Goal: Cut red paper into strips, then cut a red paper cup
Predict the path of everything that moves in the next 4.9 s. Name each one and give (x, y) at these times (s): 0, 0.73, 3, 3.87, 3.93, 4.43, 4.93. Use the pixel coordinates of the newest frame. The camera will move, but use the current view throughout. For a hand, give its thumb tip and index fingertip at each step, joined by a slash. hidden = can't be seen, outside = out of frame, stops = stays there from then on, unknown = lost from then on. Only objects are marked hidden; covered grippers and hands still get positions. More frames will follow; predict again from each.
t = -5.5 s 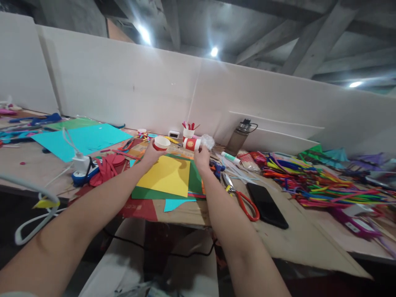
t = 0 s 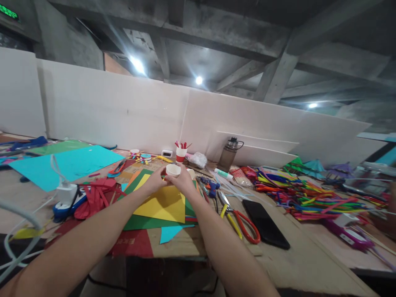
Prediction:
red and white paper cup: (172, 172) (169, 167) (168, 171) (166, 165) (166, 164) (160, 157) (173, 165)
scissors with yellow and red handles: (233, 214) (233, 214) (229, 211) (244, 177) (232, 176) (206, 175) (187, 173)
left hand: (174, 183)/(174, 168) (174, 172)/(171, 163) (173, 176)/(169, 169) (169, 167)/(165, 163) (168, 166)/(164, 163) (162, 162)/(156, 157) (174, 173)/(170, 161)
right hand: (166, 176)/(174, 163) (176, 163)/(172, 167) (230, 209)/(234, 210) (233, 184)/(236, 170) (220, 177)/(221, 164) unknown

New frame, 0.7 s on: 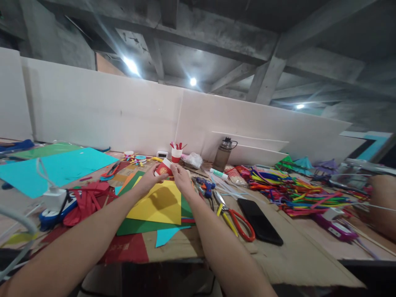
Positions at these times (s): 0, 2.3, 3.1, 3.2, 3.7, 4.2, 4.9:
red and white paper cup: (164, 168) (164, 173) (161, 167) (161, 166) (154, 159) (168, 167) (160, 165)
scissors with yellow and red handles: (228, 213) (224, 211) (238, 177) (226, 176) (201, 175) (182, 175) (177, 174)
left hand: (169, 174)/(166, 165) (168, 178)/(165, 171) (164, 169)/(160, 165) (163, 168)/(159, 164) (157, 164)/(151, 159) (169, 174)/(165, 162) (162, 165)/(157, 159)
right hand: (172, 165)/(167, 168) (226, 209)/(230, 210) (228, 184)/(230, 170) (214, 177)/(215, 164) unknown

